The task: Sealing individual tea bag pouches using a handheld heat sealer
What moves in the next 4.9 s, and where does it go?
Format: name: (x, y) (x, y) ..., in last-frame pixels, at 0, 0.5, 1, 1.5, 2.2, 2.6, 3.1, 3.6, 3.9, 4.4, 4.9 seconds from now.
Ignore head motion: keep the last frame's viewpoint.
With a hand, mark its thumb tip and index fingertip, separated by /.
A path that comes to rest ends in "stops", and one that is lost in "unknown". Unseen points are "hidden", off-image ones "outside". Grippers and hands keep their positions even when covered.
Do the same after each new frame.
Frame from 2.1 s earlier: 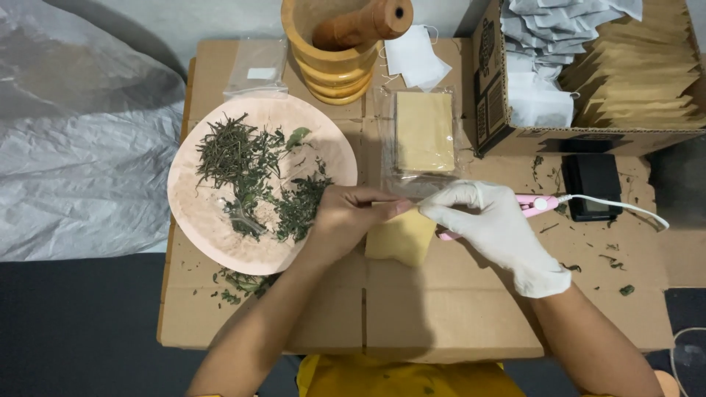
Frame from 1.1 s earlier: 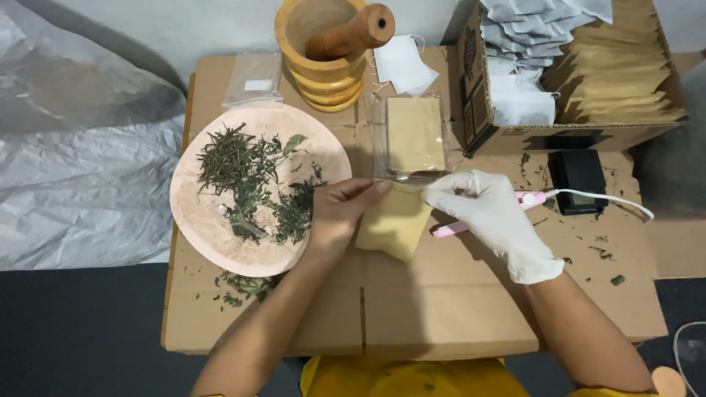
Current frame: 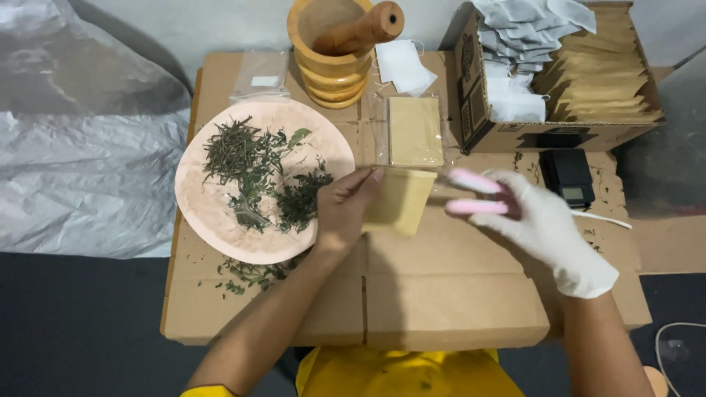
brown paper tea pouch: (398, 201) (378, 215) (370, 226) (395, 192) (407, 205) (404, 203) (343, 171) (387, 164) (392, 160) stops
pink handheld heat sealer: (488, 196) (467, 169) (434, 196) (451, 186) (445, 181) (444, 184) (464, 170) (452, 184) (449, 179) (455, 182) (465, 171)
left hand: (378, 175)/(381, 164) (385, 175)/(398, 174) (385, 194)/(405, 169) (399, 186)/(390, 156) (398, 181)/(398, 179) (396, 175)/(396, 177) (332, 142)/(333, 143) (412, 185)/(414, 177) (434, 194)/(433, 197) (416, 201)/(419, 216) (410, 198)/(414, 215)
right hand: (473, 218)/(485, 185) (456, 199)/(448, 150) (421, 216)/(423, 191) (439, 200)/(443, 181) (425, 195)/(434, 174) (423, 199)/(434, 179) (449, 184)/(458, 166) (434, 199)/(442, 185) (439, 183)/(432, 182) (437, 191)/(438, 181) (459, 176)/(461, 166)

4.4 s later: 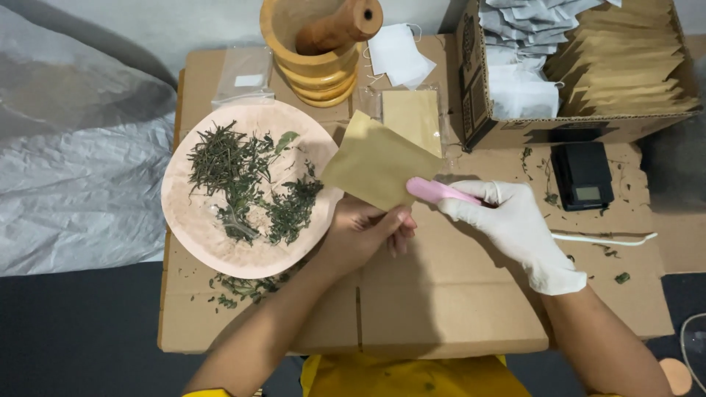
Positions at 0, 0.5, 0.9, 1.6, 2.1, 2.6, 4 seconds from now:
brown paper tea pouch: (382, 162) (378, 164) (372, 165) (372, 164) (364, 169) (378, 164) (399, 201)
pink handheld heat sealer: (447, 194) (461, 178) (477, 153) (448, 183) (449, 173) (449, 181) (435, 203)
left hand: (407, 212)/(411, 228) (399, 211)/(405, 228) (398, 210)/(405, 225) (401, 210)/(405, 232) (402, 200)/(418, 214) (414, 233)/(404, 232) (395, 199)/(390, 192)
right hand: (427, 205)/(429, 193) (453, 184)/(458, 172) (478, 164)/(474, 155) (440, 189)/(438, 186) (444, 181)/(433, 190) (432, 194)/(444, 175) (423, 219)/(434, 184)

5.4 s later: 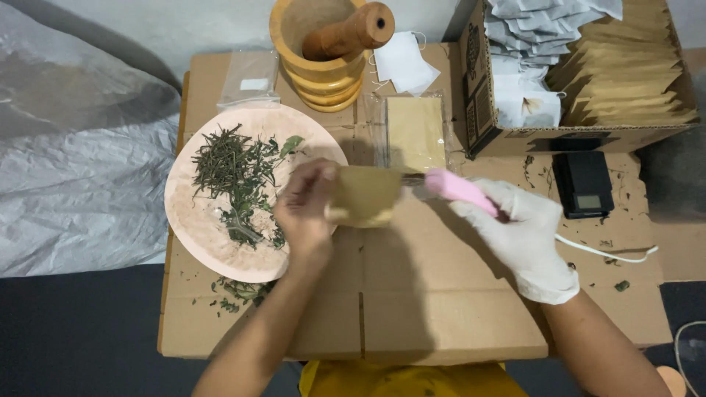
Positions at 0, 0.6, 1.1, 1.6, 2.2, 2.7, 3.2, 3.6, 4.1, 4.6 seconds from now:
brown paper tea pouch: (363, 195) (391, 202) (397, 193) (405, 209) (402, 205) (404, 215) (401, 213) (405, 220) (395, 224) (395, 208)
pink handheld heat sealer: (464, 192) (449, 202) (456, 196) (444, 202) (439, 202) (445, 208) (441, 207) (437, 210) (452, 212) (454, 204)
left hand: (328, 170)/(327, 164) (379, 181)/(375, 170) (400, 194)/(395, 180) (422, 210)/(418, 185) (425, 210)/(420, 189) (426, 213)/(422, 193) (426, 215)/(419, 193) (429, 229)/(420, 229) (404, 220)/(406, 210) (397, 203)/(376, 223)
right hand: (458, 205)/(465, 191) (426, 219)/(438, 197) (430, 211)/(442, 193) (420, 216)/(432, 195) (428, 218)/(438, 194) (430, 214)/(438, 200) (437, 217)/(442, 207) (432, 222)/(442, 204) (441, 219)/(433, 211) (444, 222)/(454, 203)

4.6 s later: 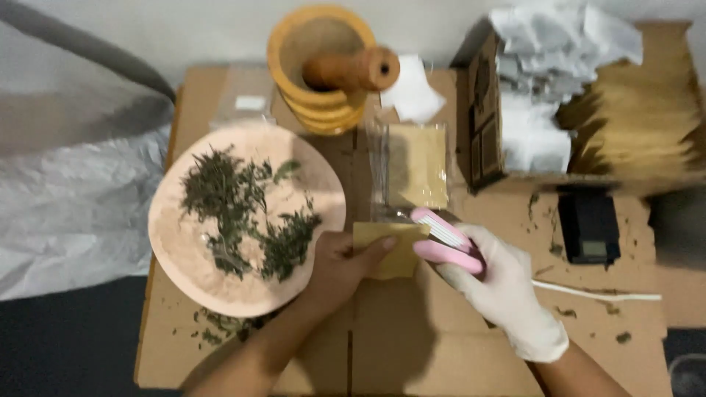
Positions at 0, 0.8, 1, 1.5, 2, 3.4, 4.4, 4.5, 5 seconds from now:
brown paper tea pouch: (387, 249) (397, 268) (374, 252) (384, 258) (377, 225) (379, 204) (376, 203) stops
pink handheld heat sealer: (450, 243) (448, 244) (486, 218) (445, 244) (451, 237) (448, 231) (432, 248) (433, 245) (450, 213)
left hand: (390, 244)/(367, 265) (402, 258)/(401, 263) (378, 232)/(380, 241) (394, 252)/(394, 225) (364, 223)/(345, 182) (410, 261)/(416, 274) (410, 259)/(411, 282) (407, 256)/(410, 277) (407, 257)/(413, 272)
right hand: (439, 262)/(450, 241) (443, 261)/(451, 249) (468, 226)/(468, 233) (427, 271)/(440, 250) (435, 260)/(444, 242) (443, 242)/(438, 248) (421, 264)/(420, 268) (420, 260)/(421, 266) (452, 224)/(449, 237)

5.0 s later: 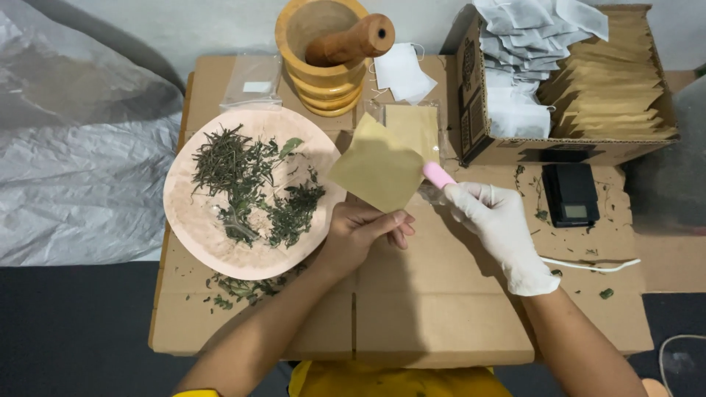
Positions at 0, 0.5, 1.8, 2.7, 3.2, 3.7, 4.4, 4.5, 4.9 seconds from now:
brown paper tea pouch: (377, 164) (375, 164) (372, 165) (605, 105) (621, 99) (631, 92) (650, 102) (652, 107) (632, 120)
pink handheld heat sealer: (445, 182) (443, 179) (433, 220) stops
left hand: (405, 213)/(411, 228) (404, 214)/(410, 228) (401, 212)/(408, 230) (556, 152)/(549, 76) (605, 92)/(613, 80) (618, 83)/(628, 81) (618, 89)/(642, 84) (626, 97)/(651, 83) (617, 118)/(622, 117)
right hand: (446, 189)/(444, 201) (440, 186)/(433, 204) (420, 217)/(417, 190) (627, 112)/(638, 119) (688, 104)/(669, 96) (702, 97)/(678, 93) (690, 79)/outside outside (701, 124)/(668, 119)

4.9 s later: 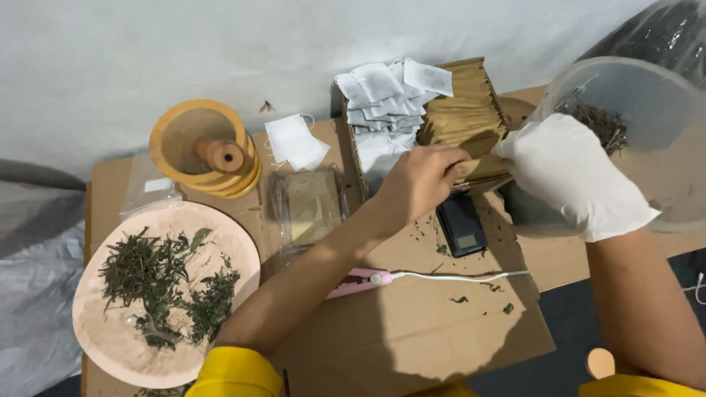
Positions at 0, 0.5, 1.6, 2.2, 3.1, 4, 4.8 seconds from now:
left hand: (465, 168)/(471, 164) (446, 170)/(449, 178) (437, 171)/(458, 157) (482, 298)/(523, 268) (362, 372)/(375, 345) (331, 259)/(332, 238) (305, 256)/(309, 245)
right hand: (532, 159)/(510, 156) (561, 147)/(543, 159) (532, 163)/(525, 172) (481, 199)/(478, 174) (386, 317)/(380, 300) (346, 264)/(346, 248) (327, 266)/(322, 250)

